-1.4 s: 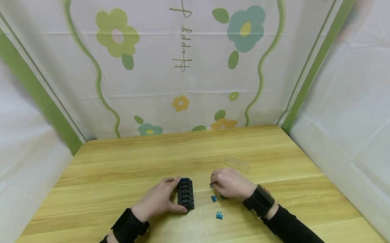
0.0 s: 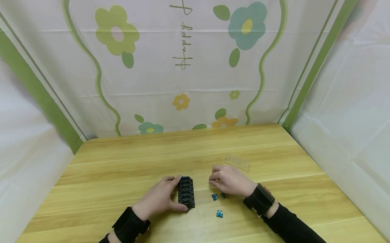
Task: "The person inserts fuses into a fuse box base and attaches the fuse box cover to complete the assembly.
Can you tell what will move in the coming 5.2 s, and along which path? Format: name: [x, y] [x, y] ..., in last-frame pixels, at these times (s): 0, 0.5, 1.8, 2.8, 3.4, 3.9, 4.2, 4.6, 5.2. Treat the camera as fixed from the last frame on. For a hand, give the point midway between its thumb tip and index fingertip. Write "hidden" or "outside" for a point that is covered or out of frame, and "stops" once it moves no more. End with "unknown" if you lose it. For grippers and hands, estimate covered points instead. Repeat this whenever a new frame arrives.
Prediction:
small blue blade fuse: [210, 181] hidden hidden hidden hidden [203, 180] [199, 179] [196, 178] [192, 177]
right hand: [210, 185] [209, 184] [209, 181] [208, 180] [207, 180] [202, 183] [199, 183] [196, 181] [192, 180]

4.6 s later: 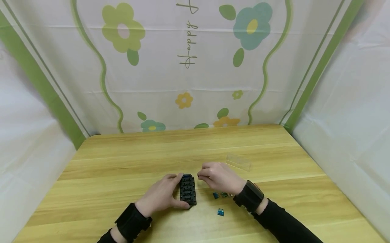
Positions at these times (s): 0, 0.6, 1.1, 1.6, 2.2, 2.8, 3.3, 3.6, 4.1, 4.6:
small blue blade fuse: [198, 176] [194, 175] [190, 176] [186, 177] [185, 178] [185, 179] [185, 179] [185, 179] [186, 179] hidden
right hand: [198, 180] [194, 178] [190, 178] [186, 179] [184, 180] [184, 181] stops

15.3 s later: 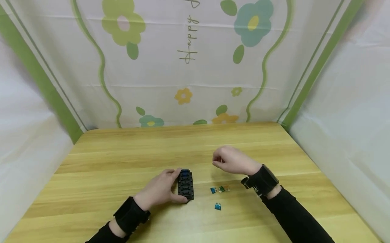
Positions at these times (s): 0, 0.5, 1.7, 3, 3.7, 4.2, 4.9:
right hand: [213, 165] [220, 169] [222, 208] [221, 214] stops

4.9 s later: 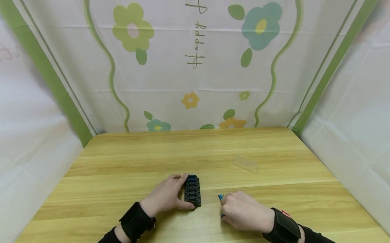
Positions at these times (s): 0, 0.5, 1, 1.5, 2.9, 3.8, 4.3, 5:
small blue blade fuse: [223, 216] [223, 216] [223, 216] [223, 217] hidden hidden [217, 204] [215, 201]
right hand: [227, 221] [228, 220] [228, 220] [229, 219] [228, 216] [224, 213] [220, 209] [215, 205]

